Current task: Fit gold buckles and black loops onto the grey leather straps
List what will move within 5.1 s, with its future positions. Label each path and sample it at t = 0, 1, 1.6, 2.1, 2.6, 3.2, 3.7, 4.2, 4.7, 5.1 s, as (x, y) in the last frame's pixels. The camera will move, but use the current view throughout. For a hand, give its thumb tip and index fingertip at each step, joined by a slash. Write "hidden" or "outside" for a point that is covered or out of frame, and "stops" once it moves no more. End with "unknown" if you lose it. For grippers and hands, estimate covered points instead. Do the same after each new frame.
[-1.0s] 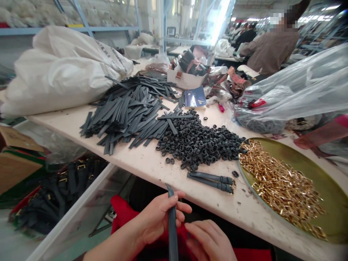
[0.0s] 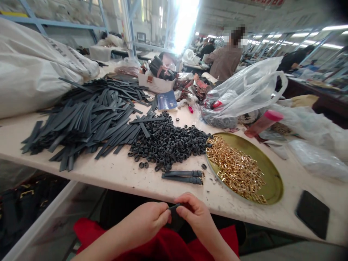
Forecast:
grey leather strap: (172, 208) (184, 192) (191, 197) (187, 193) (189, 190) (185, 204) (186, 204) (186, 208) (187, 198) (182, 181)
gold buckle: hidden hidden hidden (211, 159) (196, 188) (183, 203) (182, 204) (180, 208) (180, 196) (181, 199)
left hand: (173, 212)/(172, 226) (186, 191)/(181, 204) (190, 200)/(185, 210) (188, 195)/(184, 207) (191, 191)/(190, 202) (185, 210)/(184, 216) (187, 210)/(183, 219) (185, 212)/(180, 219) (184, 204)/(180, 201) (185, 183)/(184, 189)
right hand: (177, 207)/(177, 203) (213, 162)/(214, 163) (214, 161)/(214, 161) (213, 161)/(214, 161) (199, 185)/(196, 183) (187, 205)/(188, 206) (186, 204)/(188, 206) (190, 207)/(188, 213) (188, 196)/(187, 203) (203, 163)/(204, 167)

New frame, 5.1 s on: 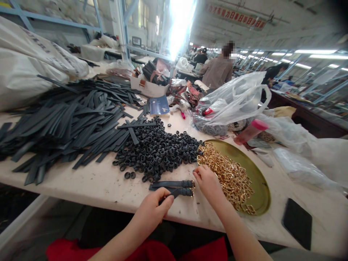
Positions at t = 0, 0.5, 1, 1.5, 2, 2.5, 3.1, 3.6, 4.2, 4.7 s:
grey leather strap: (170, 195) (169, 210) (166, 224) (162, 227) (166, 239) (170, 241) (176, 227) (177, 214) (178, 198) (168, 194)
black loop: (194, 173) (180, 206) (173, 221) hidden hidden hidden hidden hidden hidden hidden
gold buckle: (168, 216) (169, 222) (170, 228) (173, 222) (185, 236) (187, 251) (195, 226) (194, 211) (193, 196) hidden
left hand: (173, 197)/(172, 204) (174, 215)/(170, 230) (169, 231)/(177, 220) (166, 228)/(164, 227) (173, 257)/(174, 243) (171, 257)/(177, 238) (177, 229)/(182, 208) (177, 212)/(181, 198) (180, 200)/(181, 200) (164, 176)/(164, 179)
right hand: (194, 173)/(194, 177) (183, 209)/(180, 205) (180, 222)/(176, 217) (174, 229)/(175, 233) (173, 235)/(174, 231) (176, 243)/(170, 238) (184, 219)/(175, 207) (183, 207)/(174, 196) (185, 192)/(178, 183) (182, 185)/(181, 181)

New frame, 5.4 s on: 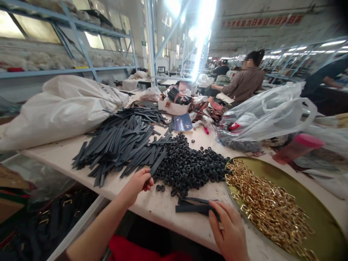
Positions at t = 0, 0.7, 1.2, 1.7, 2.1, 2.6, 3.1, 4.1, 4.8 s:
grey leather strap: (154, 168) (189, 232) (202, 205) (207, 220) (210, 230) (212, 219) (214, 219) (205, 225) (208, 238)
black loop: hidden hidden (219, 184) (220, 219) (218, 229) hidden hidden hidden hidden
gold buckle: hidden hidden hidden hidden hidden hidden (239, 193) (217, 222) (214, 232)
left hand: (151, 176)/(154, 176) (199, 215)/(202, 212) (205, 205)/(208, 209) (204, 221)/(204, 232) (213, 229)/(209, 244) (215, 224)/(216, 215) (214, 223)/(214, 231) (207, 230)/(209, 240) (209, 243)/(209, 258)
right hand: (209, 213)/(208, 201) (213, 181)/(213, 181) (219, 184)/(219, 182) (222, 221)/(217, 213) (220, 234)/(215, 225) (226, 215)/(224, 200) (240, 196)/(241, 197) (221, 224)/(217, 217) (218, 231)/(207, 228)

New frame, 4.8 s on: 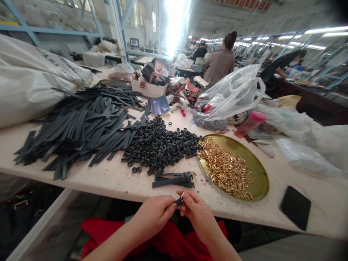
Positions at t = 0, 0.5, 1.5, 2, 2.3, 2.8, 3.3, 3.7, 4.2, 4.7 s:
grey leather strap: (178, 202) (179, 205) (180, 197) (175, 174) (174, 178) (176, 198) (168, 204) (173, 203) (177, 227) (179, 240)
gold buckle: (182, 196) (176, 203) (176, 196) (175, 197) (175, 198) (174, 199) (173, 199) (184, 194) hidden hidden
black loop: hidden hidden hidden (185, 153) (184, 175) (178, 197) hidden hidden hidden hidden
left hand: (177, 205)/(177, 216) (178, 211)/(177, 218) (181, 201)/(173, 203) (175, 175)/(175, 181) (177, 178)/(177, 185) (174, 202)/(178, 195) (171, 203)/(170, 202) (177, 204)/(176, 205) (178, 233)/(178, 226) (175, 245)/(181, 233)
right hand: (184, 194)/(177, 195) (180, 204)/(180, 205) (179, 198)/(181, 202) (187, 154)/(186, 156) (187, 171)/(187, 175) (182, 196)/(179, 195) (178, 201)/(173, 206) (181, 196)/(183, 203) (182, 226)/(180, 229) (183, 238)/(182, 239)

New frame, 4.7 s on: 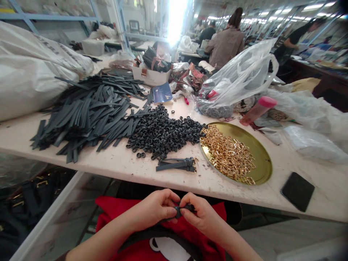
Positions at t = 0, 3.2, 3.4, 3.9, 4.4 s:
grey leather strap: hidden (130, 120) (123, 123) (125, 178) (159, 182)
black loop: hidden hidden hidden (176, 150) (187, 164)
left hand: (175, 214)/(181, 206) (127, 126)/(124, 124) (120, 132)/(118, 129) (130, 177)/(138, 166) (161, 182)/(163, 182)

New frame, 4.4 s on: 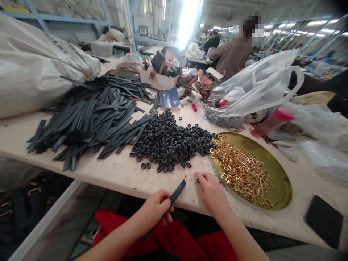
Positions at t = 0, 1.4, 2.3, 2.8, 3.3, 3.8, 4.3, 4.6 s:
grey leather strap: (168, 204) (189, 197) (187, 199) (190, 196) (190, 200) (190, 205) (190, 209) (188, 204)
black loop: (198, 181) (198, 193) (192, 197) hidden hidden hidden hidden hidden
left hand: (171, 203)/(173, 203) (188, 202)/(190, 208) (189, 203)/(193, 205) (193, 200)/(191, 203) unknown
right hand: (203, 184)/(196, 174) (200, 191)/(192, 193) (194, 195)/(190, 195) (235, 161)/(233, 156) (222, 139)/(220, 138) (229, 159)/(224, 156) (217, 162)/(218, 161) (218, 162)/(220, 163)

